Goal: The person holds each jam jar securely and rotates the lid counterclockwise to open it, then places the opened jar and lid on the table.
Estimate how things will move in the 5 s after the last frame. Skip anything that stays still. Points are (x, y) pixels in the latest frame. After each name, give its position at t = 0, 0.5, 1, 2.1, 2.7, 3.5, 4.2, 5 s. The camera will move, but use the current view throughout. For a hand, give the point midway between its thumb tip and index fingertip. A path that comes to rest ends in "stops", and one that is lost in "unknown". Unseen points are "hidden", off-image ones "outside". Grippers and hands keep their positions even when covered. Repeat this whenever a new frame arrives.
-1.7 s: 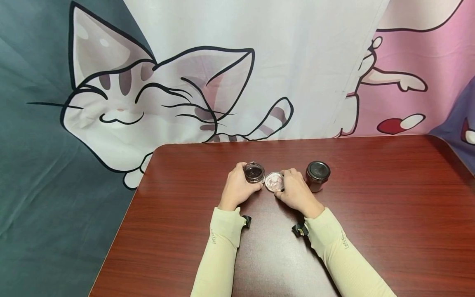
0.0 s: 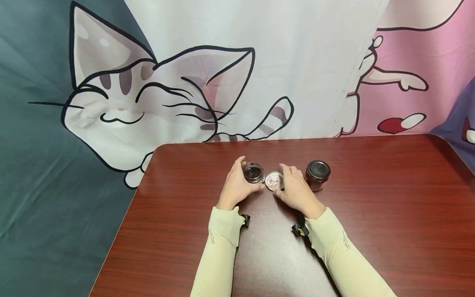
left hand: (253, 171) (252, 166) (252, 162) (261, 161) (270, 163) (288, 169) (296, 171) (307, 176)
right hand: (279, 178) (276, 174) (279, 170) (300, 162) (305, 163) (311, 163) stops

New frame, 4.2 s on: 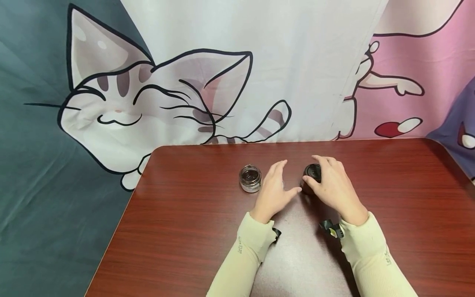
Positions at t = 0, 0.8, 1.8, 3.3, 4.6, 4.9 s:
left hand: (293, 174) (304, 179) (312, 182) (314, 185) (311, 182) (310, 182)

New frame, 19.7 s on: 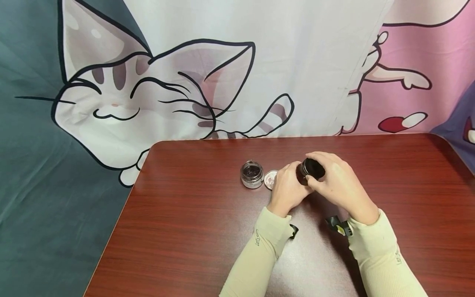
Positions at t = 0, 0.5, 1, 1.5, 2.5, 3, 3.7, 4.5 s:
black jar lid: (315, 168) (316, 169) (319, 168) (322, 168) (332, 170) (332, 170) (332, 171) (329, 173)
right hand: (309, 167) (310, 167) (311, 166) (314, 167) (327, 170) stops

